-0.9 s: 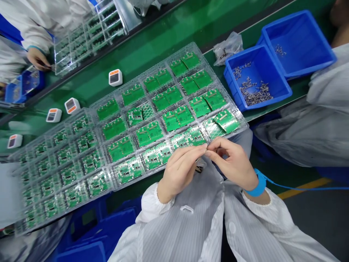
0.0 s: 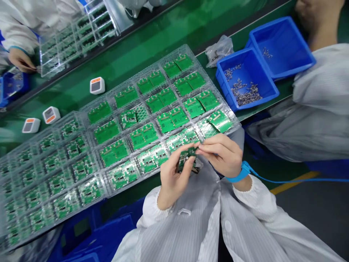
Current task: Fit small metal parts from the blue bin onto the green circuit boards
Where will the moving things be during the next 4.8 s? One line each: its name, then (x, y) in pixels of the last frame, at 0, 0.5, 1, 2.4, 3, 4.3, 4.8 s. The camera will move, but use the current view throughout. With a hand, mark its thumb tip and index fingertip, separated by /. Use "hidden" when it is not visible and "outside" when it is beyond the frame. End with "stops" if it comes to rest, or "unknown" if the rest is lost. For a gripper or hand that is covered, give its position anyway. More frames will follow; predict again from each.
small green circuit board: (187, 158) (196, 153) (191, 148) (194, 147) (189, 148) (184, 148) (188, 146)
left hand: (193, 157)/(194, 144) (200, 149)/(197, 139) (195, 144)/(192, 136) (197, 145)/(195, 136) (189, 142)/(195, 141) (187, 148)/(190, 135) (194, 150)/(190, 132)
right hand: (196, 151)/(198, 151) (202, 145)/(202, 146) (270, 51)/(265, 52) (263, 64)/(266, 62) (240, 70)/(237, 73) (195, 143)/(198, 147) (196, 138)/(200, 143)

